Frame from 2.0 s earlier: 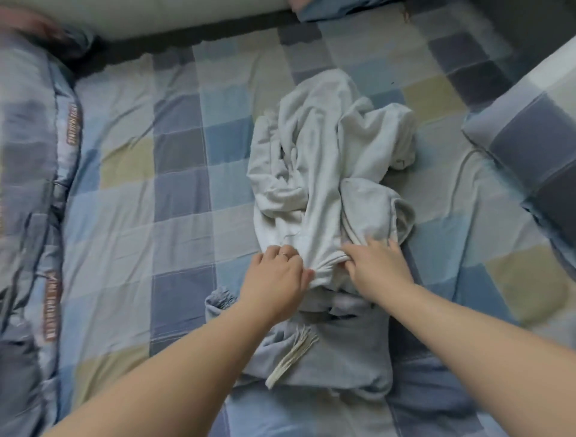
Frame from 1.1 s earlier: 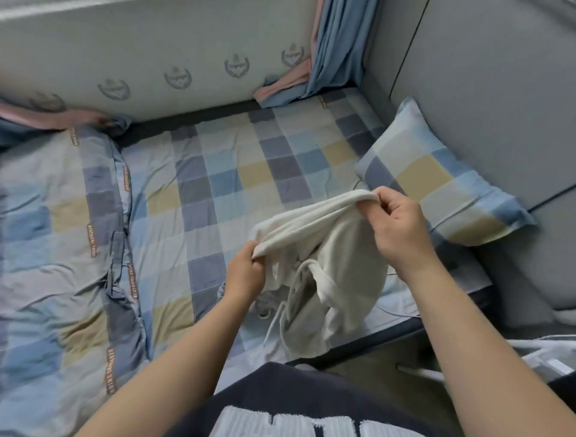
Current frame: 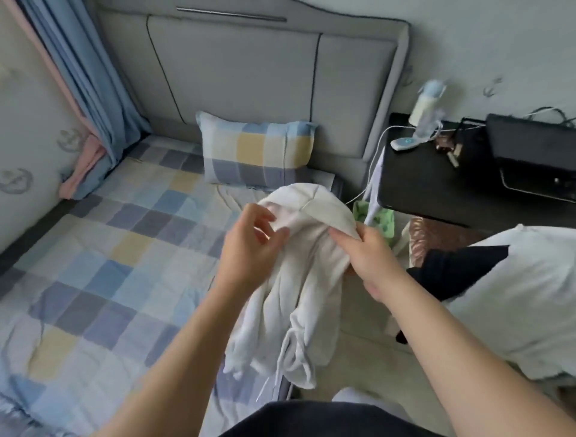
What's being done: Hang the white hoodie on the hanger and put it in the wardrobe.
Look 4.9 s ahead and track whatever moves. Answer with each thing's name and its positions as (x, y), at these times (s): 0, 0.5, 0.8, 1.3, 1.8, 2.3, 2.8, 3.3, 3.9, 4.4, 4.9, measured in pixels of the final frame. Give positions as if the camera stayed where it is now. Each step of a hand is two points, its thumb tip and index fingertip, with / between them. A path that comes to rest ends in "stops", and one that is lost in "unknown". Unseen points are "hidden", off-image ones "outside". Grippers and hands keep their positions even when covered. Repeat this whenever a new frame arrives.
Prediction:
white hoodie with blue lettering: (297, 275) (465, 365) outside outside hidden outside outside hidden outside hidden hidden
left hand: (287, 230)/(275, 222) (453, 345)/(471, 347) outside outside unknown
right hand: (330, 227)/(325, 229) (530, 400)/(536, 359) outside unknown

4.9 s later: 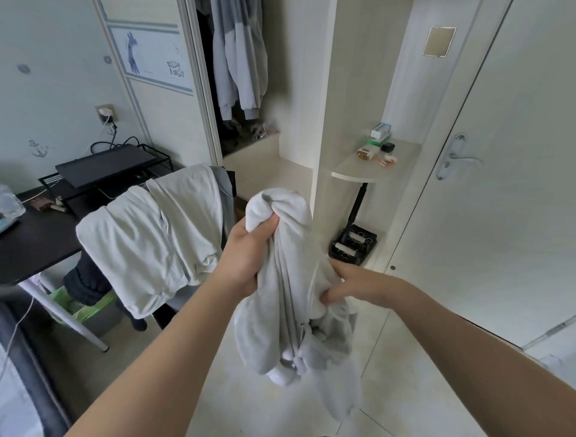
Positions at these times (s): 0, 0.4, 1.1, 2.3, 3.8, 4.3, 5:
white hoodie with blue lettering: (290, 293) (273, 324) (294, 315) (276, 324) (244, 148) (248, 41) outside
left hand: (275, 214)/(282, 213) (267, 227)/(277, 224) (288, 270)/(269, 236) (277, 246)/(266, 246) (234, 59)/(231, 75) outside outside
right hand: (322, 303)/(308, 271) (312, 328)/(297, 292) (303, 243)/(321, 246) (330, 254)/(340, 273) (298, 80)/(292, 84) outside outside

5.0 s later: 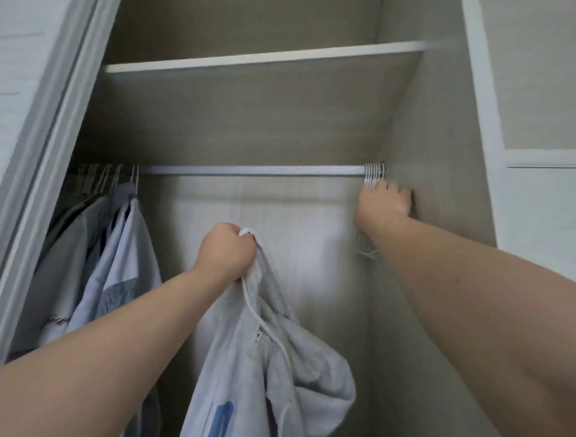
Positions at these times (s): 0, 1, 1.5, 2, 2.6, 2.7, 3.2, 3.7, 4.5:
white hoodie with blue lettering: (265, 365) (267, 345) (259, 354) (246, 387) outside outside hidden hidden hidden
white wire hanger: hidden (362, 217) (361, 207) (353, 259) outside hidden hidden hidden hidden
left hand: (242, 235)/(244, 252) (244, 247)/(247, 262) (233, 251)/(236, 268) (222, 270)/(222, 289) (215, 320)/(217, 346) (228, 348)/(230, 377) unknown
right hand: (367, 208)/(370, 192) (378, 198)/(372, 195) (376, 190)/(372, 186) (342, 217)/(349, 220) (490, 394)/outside unknown

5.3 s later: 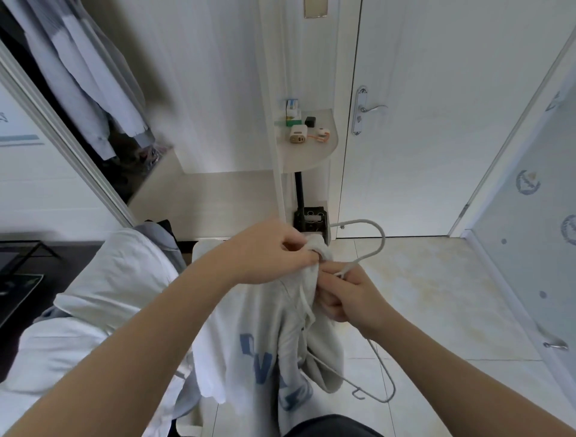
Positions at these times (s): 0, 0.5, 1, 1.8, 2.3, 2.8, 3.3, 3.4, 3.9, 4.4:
white hoodie with blue lettering: (270, 342) (288, 335) (290, 330) (280, 367) (296, 344) (312, 345) (300, 338) (287, 326) (284, 322) (271, 309)
white wire hanger: (328, 311) (315, 280) (277, 234) (251, 293) (289, 282) (320, 274) (304, 269) (294, 263) (274, 240) (250, 224)
left hand: (319, 250)/(301, 266) (315, 269)/(299, 273) (261, 235)/(258, 262) (235, 300)/(232, 318) (269, 286)/(272, 294) (238, 251)/(238, 269) (218, 240)/(223, 251) (211, 236)/(215, 246) (227, 243)/(228, 251) (206, 228)/(209, 230)
right hand: (313, 272)/(328, 292) (315, 241)/(321, 262) (288, 296)/(294, 290) (359, 309)/(360, 309) (308, 282)/(303, 279) (316, 257)/(337, 280) (301, 256)/(305, 276) (293, 250)/(305, 271) (298, 239)/(304, 245) (358, 239)/(349, 235)

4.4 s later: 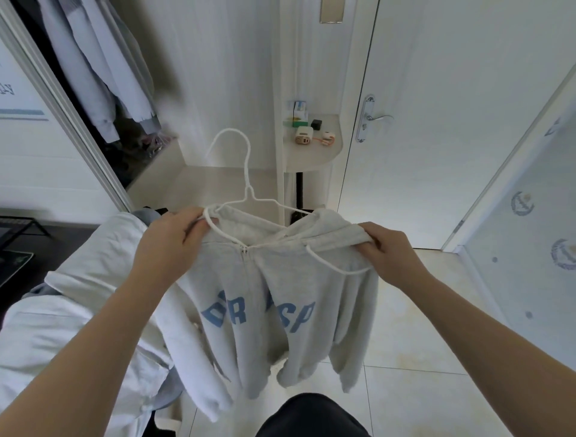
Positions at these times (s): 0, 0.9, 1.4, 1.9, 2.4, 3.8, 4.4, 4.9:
white hoodie with blue lettering: (265, 302) (288, 292) (275, 306) (290, 316) (286, 309) (287, 303) (237, 208) (195, 114)
white wire hanger: (252, 216) (279, 214) (270, 215) (288, 241) (302, 228) (283, 211) (219, 97) outside
left hand: (208, 216)/(210, 219) (236, 213)/(229, 226) (231, 211)/(228, 222) (234, 229)/(232, 241) (241, 248)/(223, 202) (213, 211)/(212, 222) (156, 95)/(157, 115) outside
right hand: (357, 240)/(348, 236) (316, 191)/(297, 185) (332, 222)/(355, 240) (306, 229)/(334, 248) (318, 217)/(340, 244) (300, 200)/(328, 219) (297, 139)/(297, 149) (197, 37)/(179, 25)

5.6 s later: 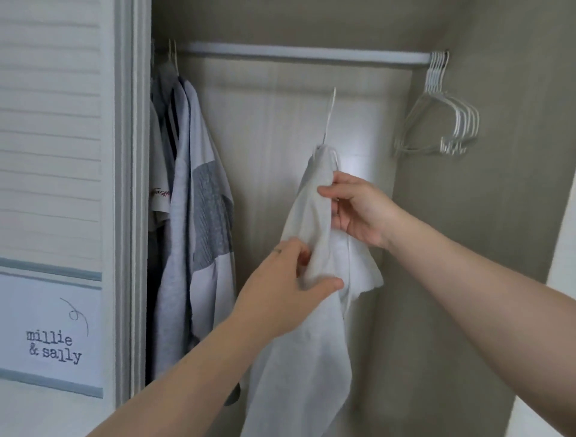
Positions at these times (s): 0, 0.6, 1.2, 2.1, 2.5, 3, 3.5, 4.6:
white hoodie with blue lettering: (311, 311) (305, 197) (299, 186) (262, 203) (223, 195) (207, 191) (240, 209) hidden
white wire hanger: (322, 167) (319, 88) (320, 95) (274, 96) (220, 91) (205, 92) (218, 65) hidden
left hand: (340, 280)/(315, 264) (303, 159)/(294, 166) (296, 152)/(290, 155) (236, 178)/(229, 175) (207, 173)/(203, 170) (190, 174)/(186, 171) (169, 170)/(149, 161) unknown
right hand: (316, 194)/(314, 184) (315, 96)/(314, 91) (312, 104)/(311, 104) (261, 106)/(265, 113) (216, 106)/(222, 114) (194, 106)/(203, 117) (201, 89)/(210, 66) unknown

